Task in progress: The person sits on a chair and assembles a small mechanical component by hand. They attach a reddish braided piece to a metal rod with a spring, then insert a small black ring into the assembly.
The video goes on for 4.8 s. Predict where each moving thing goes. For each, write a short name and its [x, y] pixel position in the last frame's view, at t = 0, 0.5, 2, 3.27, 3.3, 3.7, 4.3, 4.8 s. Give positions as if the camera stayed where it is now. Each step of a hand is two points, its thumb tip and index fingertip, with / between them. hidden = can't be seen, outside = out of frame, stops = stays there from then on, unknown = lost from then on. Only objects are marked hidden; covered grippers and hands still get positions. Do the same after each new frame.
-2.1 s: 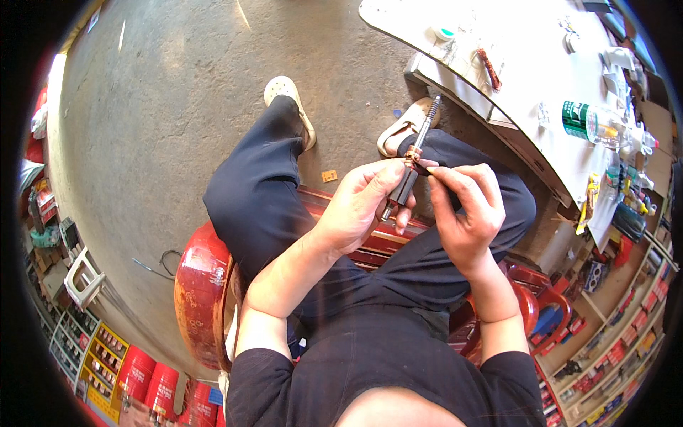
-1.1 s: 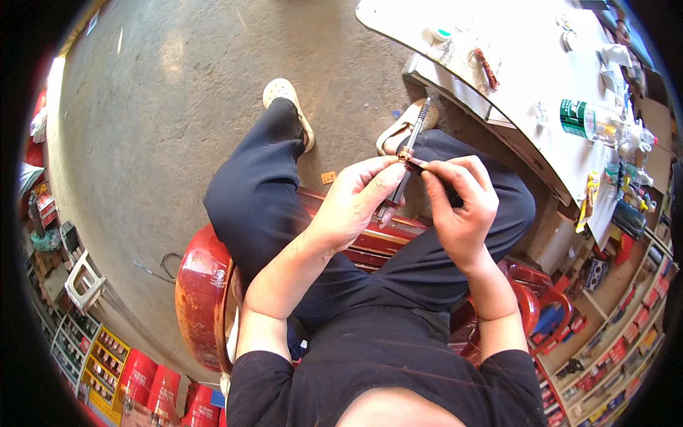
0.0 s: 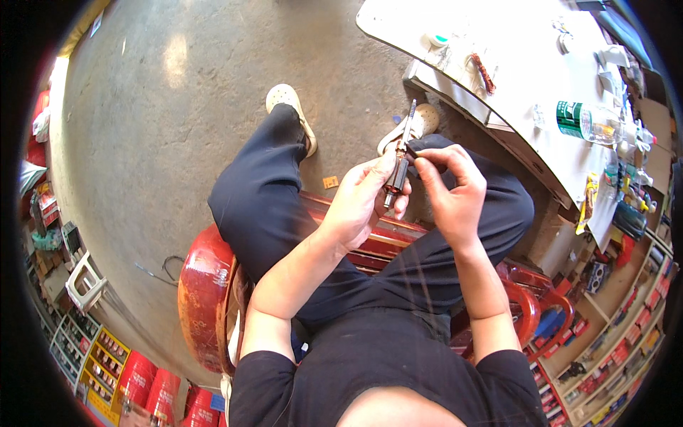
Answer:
small motor armature with worm shaft: [400, 162] [408, 153] [420, 172] [419, 172] [419, 172] [427, 182] [423, 178] [443, 200]
thin dark metal blade tool: [412, 153] [507, 84] stops
left hand: [387, 154]/[408, 169] [411, 181]/[406, 147] [421, 195]/[421, 165] [425, 206]/[421, 165] [426, 207]/[420, 164] [428, 217]/[426, 172] [404, 187]/[420, 163] [421, 213]/[437, 183]
right hand: [421, 164]/[424, 155] [513, 101]/[524, 93] [436, 169]/[436, 160] [431, 177]/[435, 168] [431, 177]/[435, 169] [438, 186]/[442, 177] [442, 178]/[445, 168] [477, 182]/[463, 163]

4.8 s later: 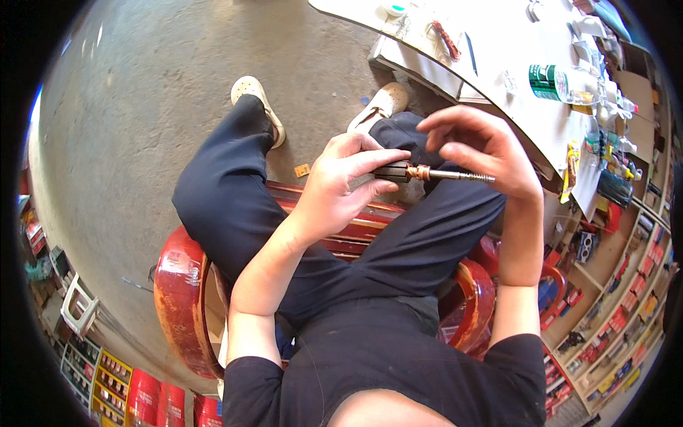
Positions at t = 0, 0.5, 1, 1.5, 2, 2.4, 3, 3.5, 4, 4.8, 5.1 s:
small motor armature with worm shaft: [411, 172] [382, 122] [341, 107] [394, 131] [326, 126] [386, 140] [374, 175] [345, 156] [320, 190] [305, 203] [309, 207]
reddish copper wire bundle: [446, 39] [446, 39] [446, 39] [446, 39] [446, 39] [446, 39] [446, 39] [446, 39] [450, 36] [414, 199] [414, 206]
left hand: [389, 188]/[402, 155] [367, 146]/[391, 136] [323, 122]/[353, 115] [383, 150]/[388, 137] [314, 147]/[340, 118] [367, 146]/[386, 133] [342, 153]/[330, 133] [361, 109]/[382, 109] [336, 93]/[370, 95] [384, 214]/[387, 208] [395, 223]/[396, 215]
right hand: [444, 149]/[427, 130] [412, 135]/[414, 131] [384, 198]/[385, 196] [514, 254]/[494, 241] [498, 184]/[490, 185] [592, 239]/[587, 233] [458, 137]/[446, 133] [480, 56]/[462, 49] [449, 40]/[457, 40] [426, 194]/[391, 186] [434, 196]/[408, 189]

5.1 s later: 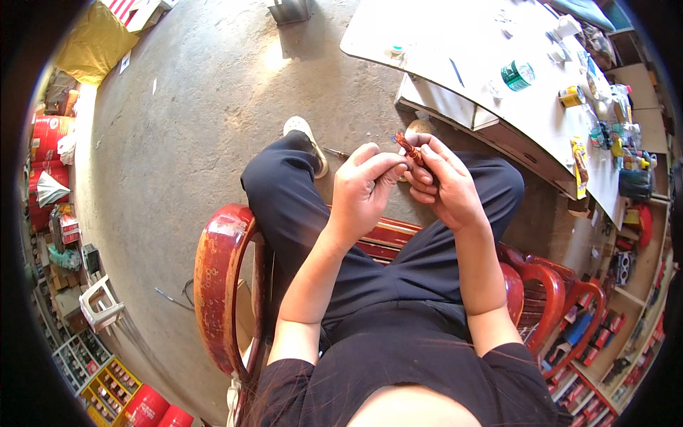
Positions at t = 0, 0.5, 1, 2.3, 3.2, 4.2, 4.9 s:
reddish copper wire bundle: [412, 152] [409, 150] [411, 160] [404, 145] [419, 138] [403, 174] [399, 180]
left hand: [401, 167]/[402, 162] [403, 164]/[404, 157] [403, 170]/[404, 149] [406, 182]/[408, 178] [394, 165]/[394, 165] [376, 144]/[377, 146] [392, 166]/[390, 166]
right hand: [427, 147]/[408, 145] [418, 155]/[416, 156] [422, 154]/[413, 162] [408, 142]/[409, 145] [424, 139]/[427, 142] [407, 172]/[408, 169] [405, 172]/[408, 177]

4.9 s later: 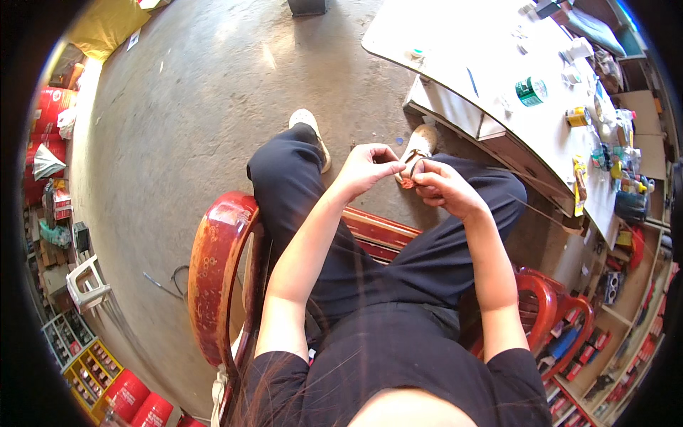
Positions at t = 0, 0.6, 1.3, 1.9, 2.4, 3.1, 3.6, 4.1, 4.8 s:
small motor armature with worm shaft: hidden [346, 153] [355, 164] [367, 183] [366, 173] [359, 179] [353, 184] [360, 178] [370, 170]
reddish copper wire bundle: [410, 183] [407, 198] [426, 165] [449, 180] [446, 182] [438, 170] [442, 165] [432, 185] [435, 161]
left hand: [403, 167]/[400, 168] [390, 163]/[390, 156] [419, 199]/[422, 200] [418, 200]/[419, 204] [413, 187]/[417, 194] [413, 184]/[415, 185] [421, 185]/[420, 189] [419, 177]/[419, 184] [422, 193]/[426, 198]
right hand: [416, 175]/[418, 180] [412, 192]/[413, 193] [432, 162]/[436, 169] [451, 161]/[453, 176] [447, 163]/[448, 178] [446, 158]/[454, 169] [451, 155]/[455, 164] [436, 168]/[445, 172] [450, 156]/[445, 162]

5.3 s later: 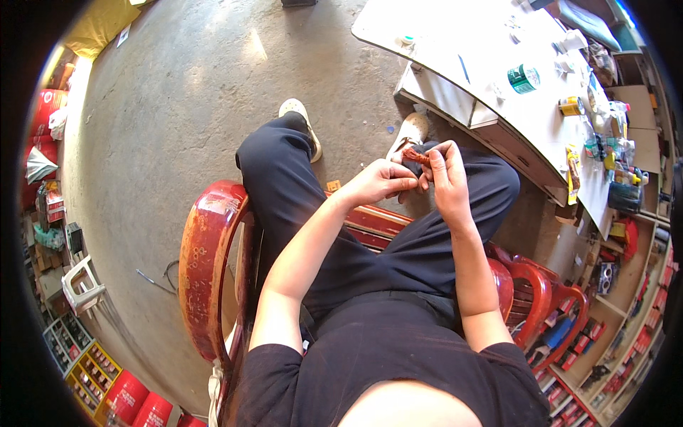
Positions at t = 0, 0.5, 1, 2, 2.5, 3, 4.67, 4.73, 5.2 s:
small motor armature with worm shaft: [361, 149] [361, 143] [361, 137] [374, 158] [380, 168] [377, 167] [372, 183] stops
reddish copper wire bundle: [418, 158] [410, 198] [419, 184] [414, 195] [418, 188] [421, 189] [424, 170] [415, 191] [422, 170]
left hand: [417, 183]/[420, 190] [404, 175]/[401, 177] [403, 158]/[405, 159] [399, 165]/[403, 162] [393, 151]/[396, 150] [395, 150]/[398, 151] [405, 157]/[407, 161] [403, 154]/[405, 157] [400, 156]/[402, 161]
right hand: [433, 151]/[430, 157] [416, 176]/[422, 181] [431, 166]/[426, 174] [416, 171]/[419, 183] [424, 169]/[424, 178] [425, 166]/[422, 172] [437, 153]/[426, 142] [427, 161]/[419, 149] [428, 148]/[432, 130]

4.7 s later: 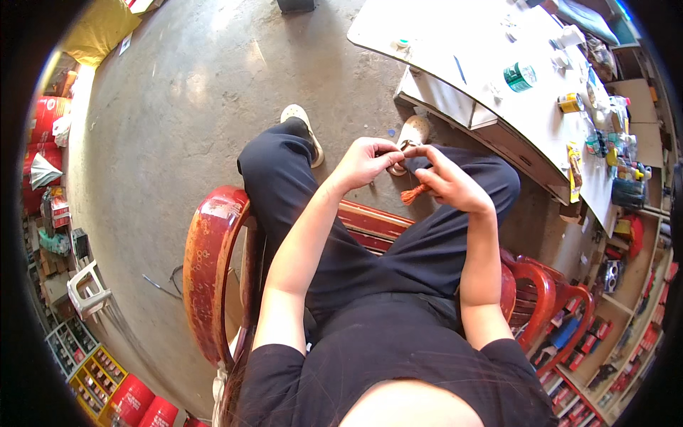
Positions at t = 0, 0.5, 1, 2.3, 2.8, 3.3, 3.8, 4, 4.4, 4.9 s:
small motor armature with worm shaft: [371, 184] [369, 183] hidden [355, 154] [361, 158] [357, 153] hidden hidden hidden hidden
reddish copper wire bundle: [414, 193] [421, 172] [423, 152] [430, 148] [432, 151] [424, 161] [425, 170] [432, 155] [415, 197] [424, 171]
left hand: [402, 157]/[405, 159] [400, 159]/[401, 163] [402, 167]/[404, 168] [410, 161]/[412, 162] [417, 174]/[419, 176] [408, 166]/[411, 168] [402, 162]/[404, 165] [410, 164]/[410, 168] stops
right hand: [425, 163]/[418, 152] [427, 150]/[431, 132] [435, 138]/[442, 121] [445, 132]/[433, 121] [443, 138]/[435, 123] [437, 144]/[429, 125] [440, 151]/[431, 130] [445, 146]/[449, 129] [420, 174]/[409, 152] [438, 155]/[434, 129]

